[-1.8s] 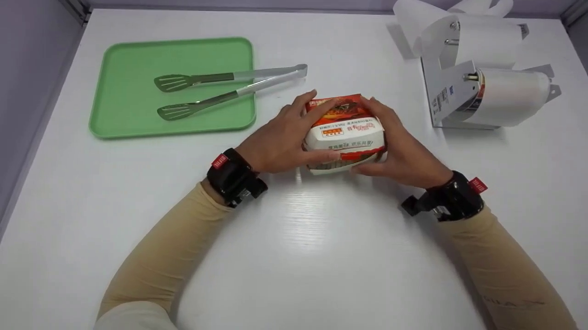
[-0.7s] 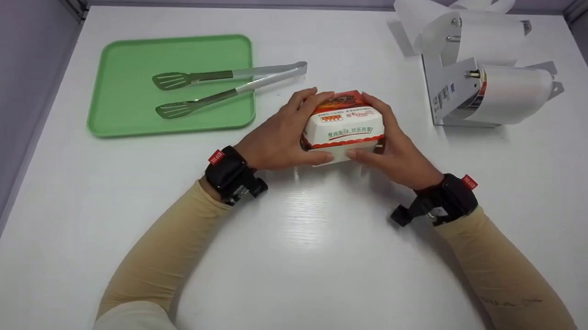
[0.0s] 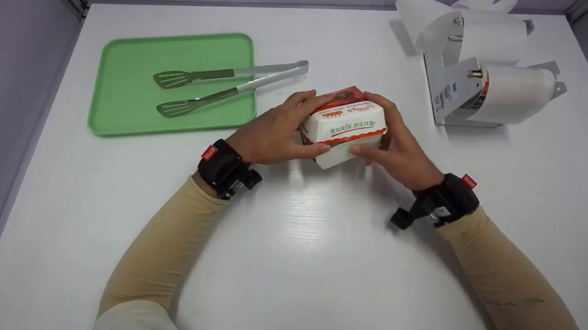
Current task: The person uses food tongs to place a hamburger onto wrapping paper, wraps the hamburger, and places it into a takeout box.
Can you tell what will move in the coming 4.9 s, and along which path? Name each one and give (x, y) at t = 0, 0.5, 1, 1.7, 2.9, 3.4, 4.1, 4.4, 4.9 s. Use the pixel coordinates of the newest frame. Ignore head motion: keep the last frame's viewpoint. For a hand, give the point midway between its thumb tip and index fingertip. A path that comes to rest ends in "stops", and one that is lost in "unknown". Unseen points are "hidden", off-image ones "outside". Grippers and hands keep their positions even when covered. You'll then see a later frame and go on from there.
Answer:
left hand: (334, 121) (331, 121) (337, 132) (336, 131) (347, 120) (345, 125) (345, 131) stops

